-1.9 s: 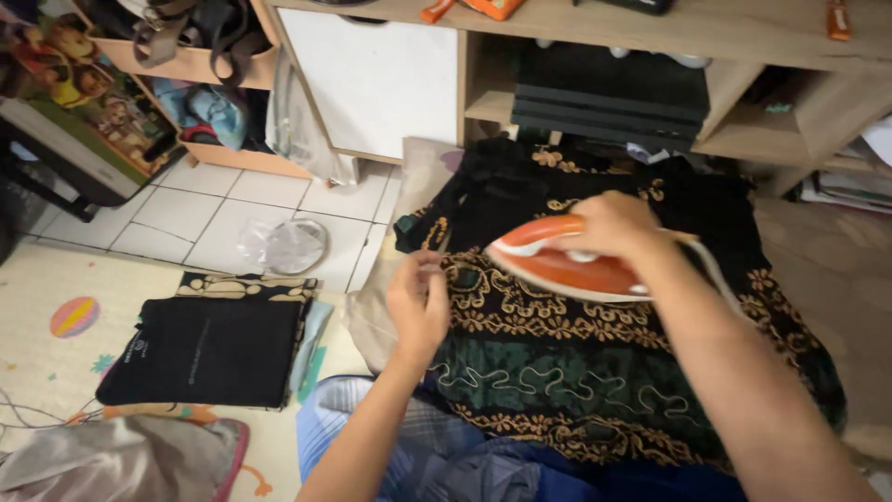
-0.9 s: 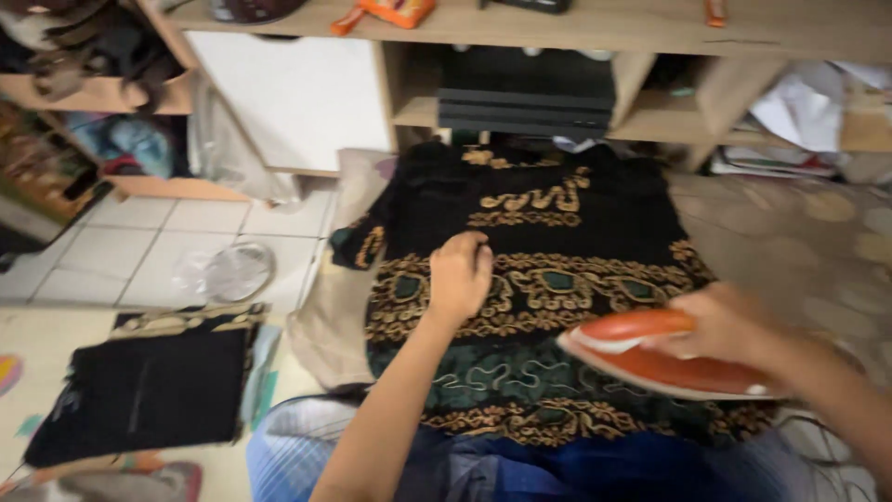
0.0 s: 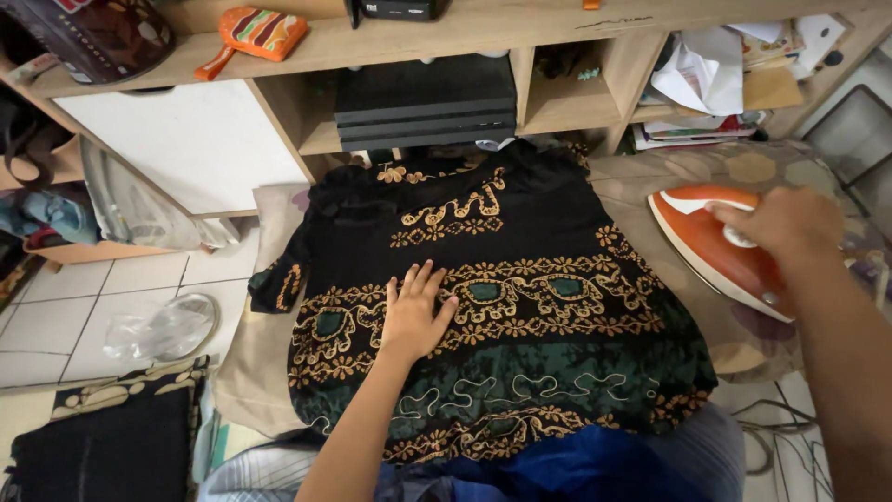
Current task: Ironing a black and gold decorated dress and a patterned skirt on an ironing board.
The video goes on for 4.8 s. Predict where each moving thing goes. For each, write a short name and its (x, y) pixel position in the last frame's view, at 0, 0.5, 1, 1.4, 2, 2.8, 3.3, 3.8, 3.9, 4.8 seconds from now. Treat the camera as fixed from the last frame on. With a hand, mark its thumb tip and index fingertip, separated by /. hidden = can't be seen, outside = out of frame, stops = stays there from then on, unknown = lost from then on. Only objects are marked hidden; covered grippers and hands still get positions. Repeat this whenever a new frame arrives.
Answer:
black, gold and green patterned dress: (491, 307) (482, 306) (480, 304) (499, 298) (500, 288) (475, 271) (474, 280) stops
left hand: (453, 299)/(441, 268) (337, 318)/(298, 308) (294, 310)/(309, 306) (287, 312)/(303, 314) (247, 185)/(273, 175) (335, 215)/(312, 199) (320, 338)/(306, 358) (275, 287)/(288, 296) (282, 302)/(267, 298) (237, 345)/(240, 339)
right hand: (708, 215)/(769, 219) (611, 281)/(637, 269) (674, 235)/(682, 241) (735, 191)/(738, 206) (690, 175)/(679, 169) (582, 183)/(581, 151) (621, 324)/(641, 310) (681, 250)/(698, 257) (664, 255)/(678, 251) (634, 314)/(642, 303)

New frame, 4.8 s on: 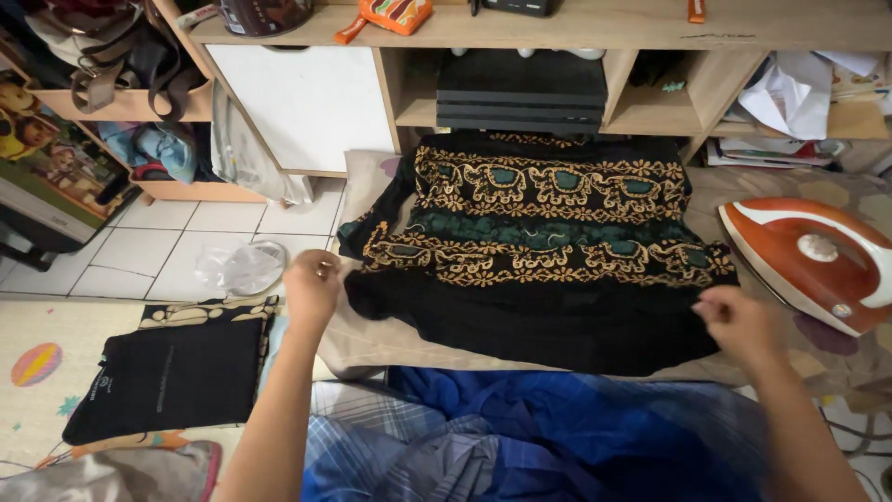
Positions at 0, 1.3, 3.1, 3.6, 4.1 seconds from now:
black, gold and green patterned dress: (546, 251) (552, 253) (562, 271) (562, 271) (557, 264)
left hand: (335, 267)/(338, 262) (356, 292)/(341, 287) (362, 347)/(349, 345) (471, 292)/(451, 253) (400, 243)/(382, 241)
right hand: (699, 304)/(708, 296) (785, 331)/(795, 330) unknown

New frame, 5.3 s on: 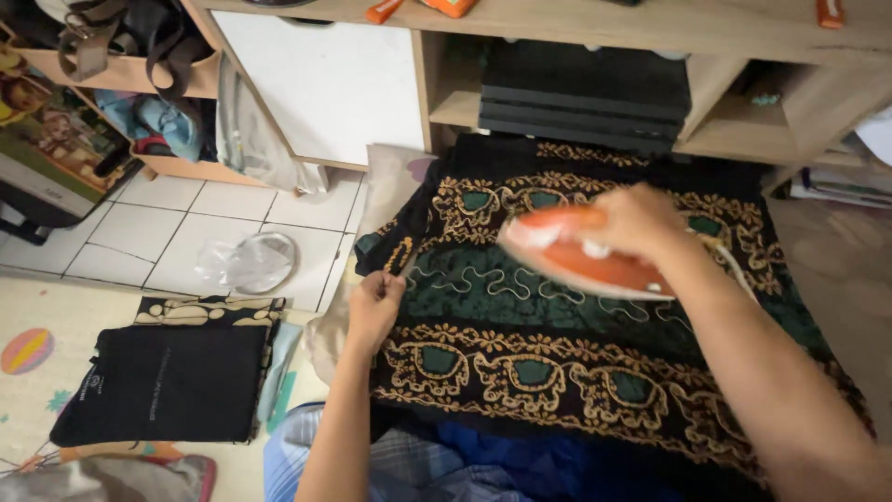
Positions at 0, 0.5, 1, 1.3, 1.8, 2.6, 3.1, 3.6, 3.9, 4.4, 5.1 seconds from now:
orange and white iron: (588, 258) (511, 240) (687, 311) (643, 277) (519, 210) (479, 262) (772, 361) (682, 317) (696, 257) (609, 259) (587, 316)
black, gold and green patterned dress: (585, 304) (585, 302) (596, 297) (584, 291) (583, 281) (584, 297) stops
left hand: (401, 278)/(398, 291) (381, 271)/(384, 276) (474, 184)/(451, 179) (456, 161)/(454, 152) (425, 138)/(434, 130) (359, 163)/(374, 145) (523, 274)/(511, 244) (499, 277)/(485, 245) (499, 276)/(482, 246) (465, 270)/(441, 243) (437, 229)/(426, 217)
right hand: (562, 235)/(593, 232) (485, 225)/(513, 216) (668, 288)/(698, 287) (634, 271)/(660, 262) (495, 197)/(533, 189) (449, 245)/(485, 228) (761, 329)/(797, 321) (669, 289)/(703, 282) (680, 220)/(729, 221) (586, 239)/(617, 226) (556, 297)/(587, 280)

